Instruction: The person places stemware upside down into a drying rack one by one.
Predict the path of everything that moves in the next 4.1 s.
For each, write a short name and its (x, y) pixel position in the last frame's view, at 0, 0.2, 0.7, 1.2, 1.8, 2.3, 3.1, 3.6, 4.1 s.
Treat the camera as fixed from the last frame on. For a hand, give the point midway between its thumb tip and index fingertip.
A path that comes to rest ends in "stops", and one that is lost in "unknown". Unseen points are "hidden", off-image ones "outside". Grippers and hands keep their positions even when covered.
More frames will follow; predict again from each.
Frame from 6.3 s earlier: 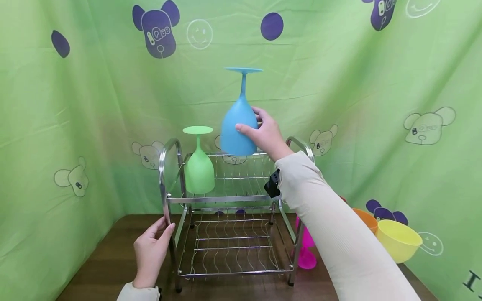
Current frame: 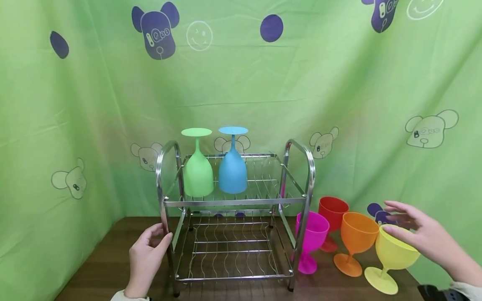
yellow plastic goblet: (394, 254) (394, 254) (394, 254) (394, 254) (395, 253) (396, 253) (398, 256) (384, 248) (353, 248)
left hand: (181, 230) (180, 231) (180, 232) (179, 241) (195, 251) (199, 250) (209, 250) (218, 253) (234, 257)
right hand: (394, 215) (416, 223) unknown

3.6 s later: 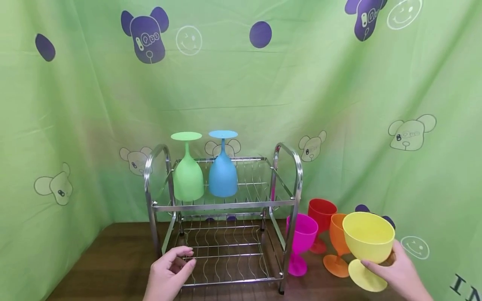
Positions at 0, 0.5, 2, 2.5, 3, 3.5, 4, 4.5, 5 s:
yellow plastic goblet: (368, 247) (339, 248) (282, 267) (272, 267) (264, 265) (260, 267) (255, 260) (253, 258) (258, 264)
left hand: (208, 257) (224, 260) (258, 265) (265, 269) (264, 276) (256, 278) (244, 272) (246, 270) (249, 276)
right hand: (383, 250) (355, 251) (296, 266) (282, 265) (275, 263) (275, 275) (283, 280) (287, 255) (278, 259)

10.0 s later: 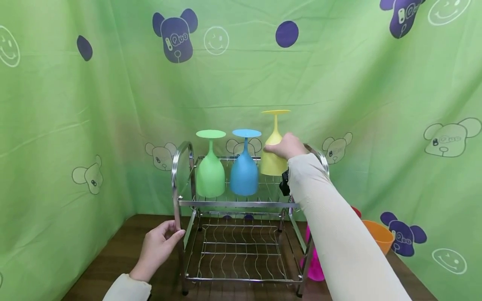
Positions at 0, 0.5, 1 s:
yellow plastic goblet: (274, 147) (275, 157) (275, 166)
right hand: (286, 148) (285, 157) (286, 167)

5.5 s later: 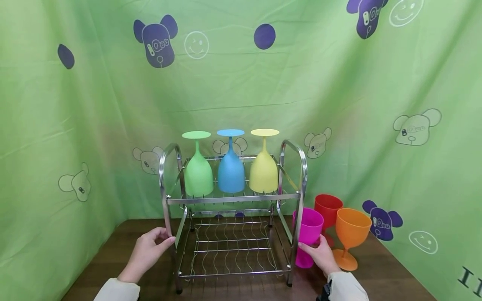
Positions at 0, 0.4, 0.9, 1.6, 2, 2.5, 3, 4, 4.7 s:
magenta plastic goblet: (308, 233) (308, 233) (310, 234) (318, 225) (323, 224) (324, 228) (307, 234) (273, 256) (273, 254)
left hand: (186, 238) (186, 238) (186, 239) (186, 239) (185, 238) (185, 239) (177, 236) (254, 243) (273, 262)
right hand: (319, 237) (318, 236) (321, 237) (331, 229) (334, 228) (337, 232) (323, 240) (285, 253) (285, 251)

